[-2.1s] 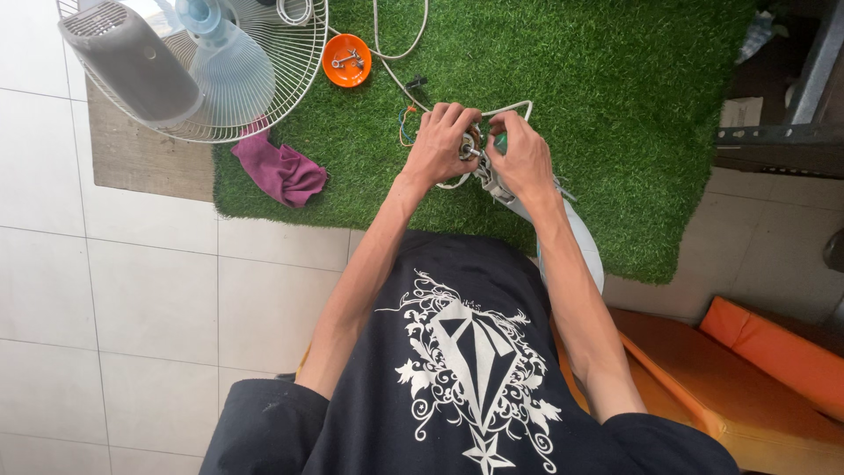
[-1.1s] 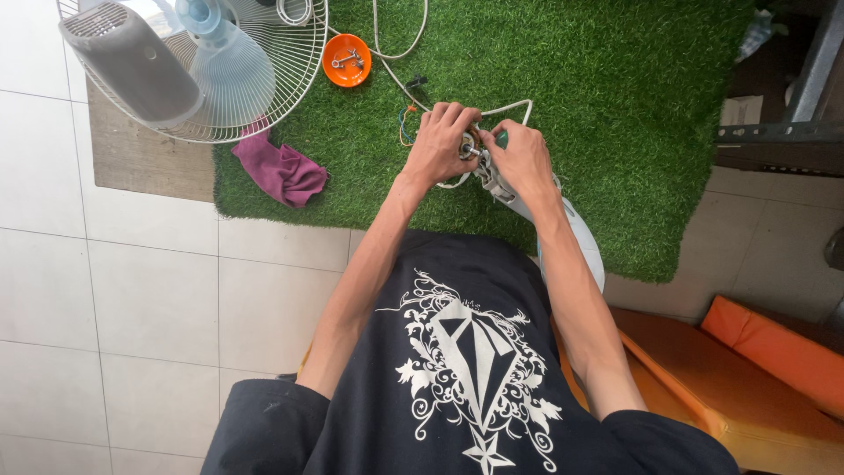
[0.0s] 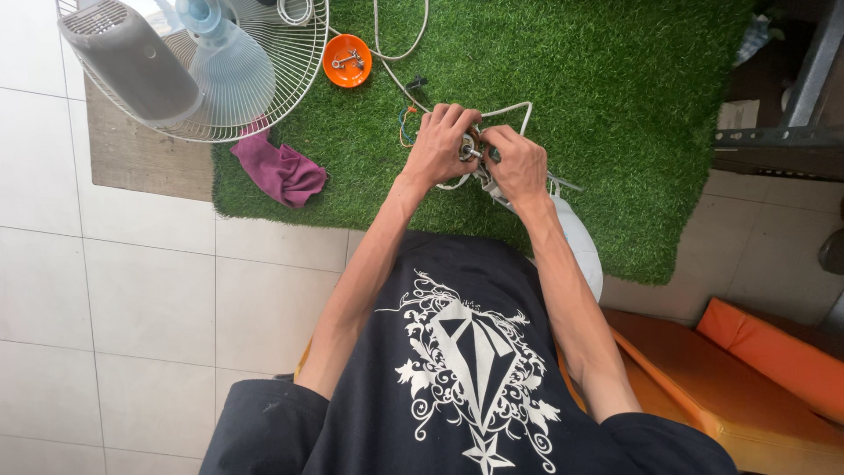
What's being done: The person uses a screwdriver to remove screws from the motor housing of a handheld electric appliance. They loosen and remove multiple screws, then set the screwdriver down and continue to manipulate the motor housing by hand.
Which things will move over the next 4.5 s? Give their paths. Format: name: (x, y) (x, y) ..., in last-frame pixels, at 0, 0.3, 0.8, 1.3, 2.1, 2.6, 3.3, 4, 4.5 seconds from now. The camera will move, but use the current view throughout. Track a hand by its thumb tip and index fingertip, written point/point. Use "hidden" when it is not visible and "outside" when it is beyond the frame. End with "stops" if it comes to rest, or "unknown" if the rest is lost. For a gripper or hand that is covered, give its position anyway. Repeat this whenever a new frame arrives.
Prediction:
green-handled screwdriver: (494, 154) (503, 144) (492, 147) (494, 155) (495, 155) (495, 154) (562, 129) (547, 142) (548, 140)
fan motor with white stand: (497, 193) (500, 193) (497, 194) (496, 193) (496, 193) (496, 193) (514, 195) stops
right hand: (486, 149)/(485, 139) (485, 138)/(493, 138) (482, 140)/(489, 136) (484, 146)/(486, 138) (484, 146)/(489, 140) (484, 144)/(490, 137) (585, 105)/(586, 119) (582, 129)/(576, 140) (573, 136)/(579, 148)

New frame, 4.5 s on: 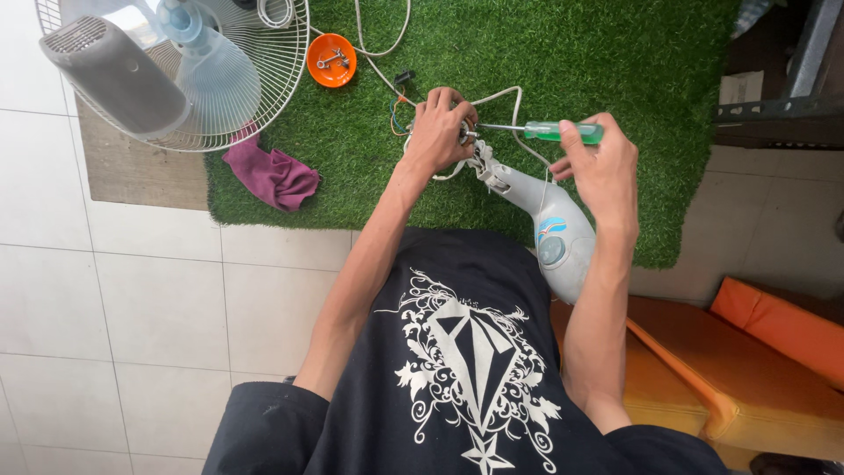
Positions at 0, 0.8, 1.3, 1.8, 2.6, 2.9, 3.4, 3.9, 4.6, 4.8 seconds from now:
green-handled screwdriver: (541, 131) (533, 117) (528, 122) (524, 127) (520, 131) (524, 129) (521, 129) (518, 134) (512, 145) (512, 146)
left hand: (465, 146)/(471, 121) (465, 147)/(469, 120) (461, 150)/(465, 125) (464, 150)/(463, 124) (461, 152)/(465, 121) (465, 158)/(468, 129) (463, 157)/(463, 130) (473, 159)/(432, 104) (455, 166)/(430, 112) (461, 157)/(434, 104)
right hand: (566, 125)/(574, 137) (545, 117)/(562, 94) (538, 124)/(554, 94) (534, 128)/(549, 100) (529, 118)/(548, 103) (528, 127)/(551, 87) (528, 137)/(545, 96) (528, 139)/(541, 104) (520, 138)/(552, 113) (522, 144)/(542, 148)

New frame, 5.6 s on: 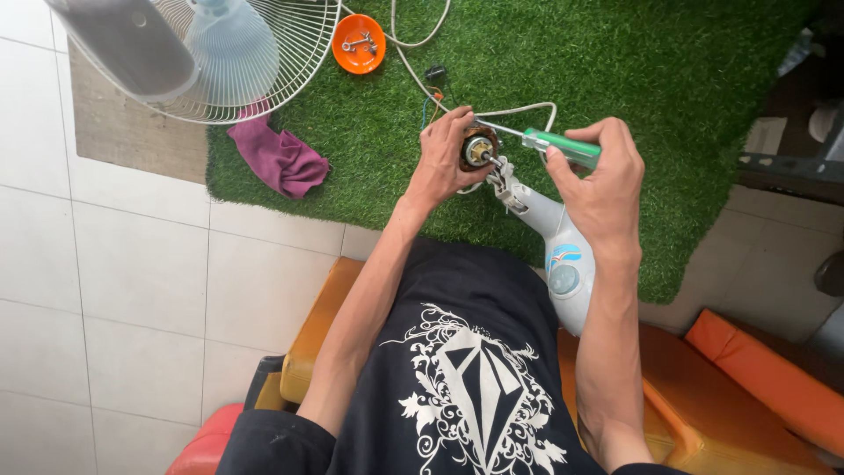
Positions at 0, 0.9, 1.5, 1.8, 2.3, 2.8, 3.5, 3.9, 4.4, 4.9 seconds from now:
green-handled screwdriver: (541, 141) (526, 132) (531, 123) (527, 122) (530, 121) (525, 130) (524, 139) (521, 145) (508, 141) (498, 134)
fan motor with white stand: (530, 206) (532, 205) (535, 208) (534, 208) (533, 207) (532, 208) (525, 210) (518, 211) (518, 203) (516, 196)
left hand: (488, 171)/(471, 116) (493, 171)/(474, 114) (494, 169)/(476, 112) (495, 165)/(469, 110) (493, 163)/(464, 103) (492, 160)/(461, 98) (490, 162)/(459, 97) (483, 165)/(458, 102) (477, 165)/(452, 106) (482, 157)/(448, 104)
right hand: (550, 146)/(575, 138) (533, 134)/(560, 130) (547, 121)/(575, 113) (540, 132)/(555, 87) (544, 134)/(557, 106) (534, 137)/(555, 106) (550, 141)/(569, 139) (548, 139)/(579, 122) (536, 142)/(557, 138) (509, 139)/(537, 125)

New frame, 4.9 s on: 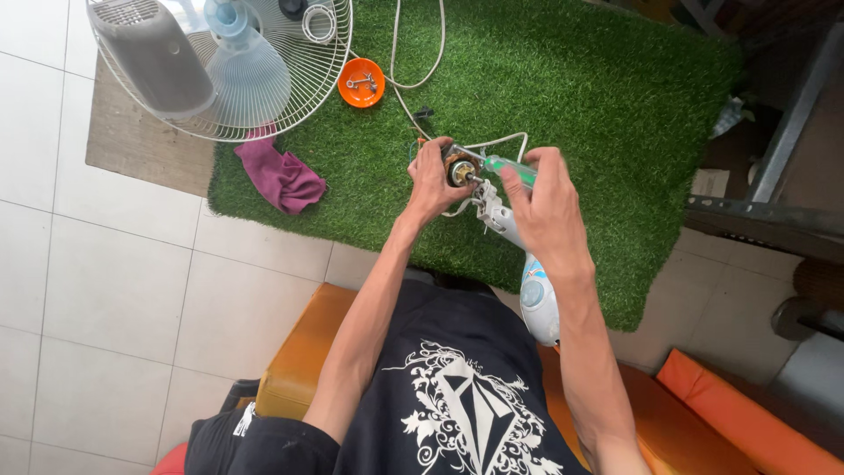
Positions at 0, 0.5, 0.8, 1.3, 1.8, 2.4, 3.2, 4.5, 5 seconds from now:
right hand: (508, 169)/(531, 160) (518, 156)/(543, 152) (515, 170)/(529, 148) (522, 164)/(535, 138) (516, 169)/(533, 148) (511, 169)/(533, 134) (528, 153)/(545, 144) (529, 146)/(544, 145) (518, 145)/(537, 134)

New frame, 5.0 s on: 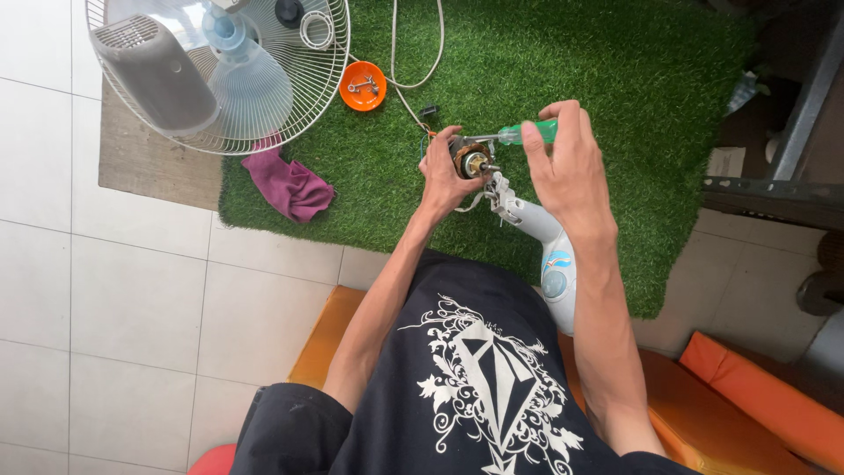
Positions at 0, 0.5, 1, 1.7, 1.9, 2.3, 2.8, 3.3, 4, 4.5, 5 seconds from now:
left hand: (488, 180)/(457, 128) (487, 183)/(456, 131) (486, 181)/(458, 131) (466, 151)/(454, 136) stops
right hand: (530, 128)/(547, 115) (533, 127)/(549, 124) (543, 125)/(561, 130) (544, 129)/(561, 119) (532, 132)/(553, 114) stops

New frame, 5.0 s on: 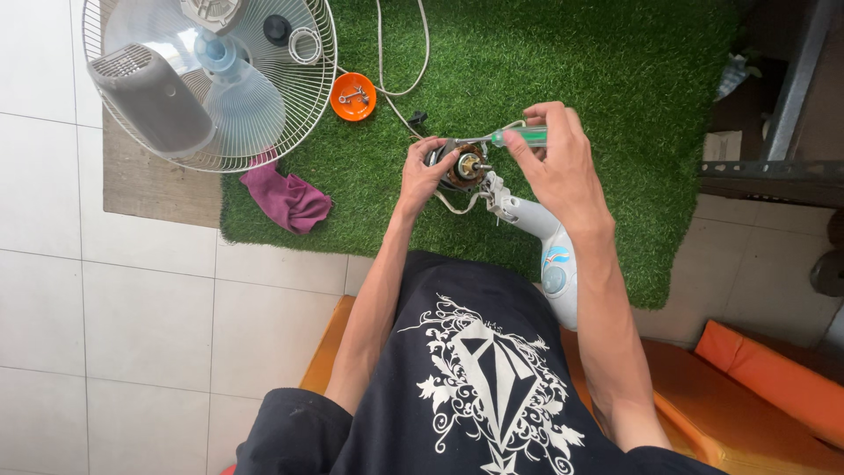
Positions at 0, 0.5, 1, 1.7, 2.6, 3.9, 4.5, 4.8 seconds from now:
right hand: (509, 132)/(530, 112) (509, 141)/(533, 110) (512, 140)/(534, 105) (524, 126)/(542, 119) (526, 125)/(544, 124) (515, 140)/(532, 118) (508, 141)/(537, 107) (524, 135)/(537, 119)

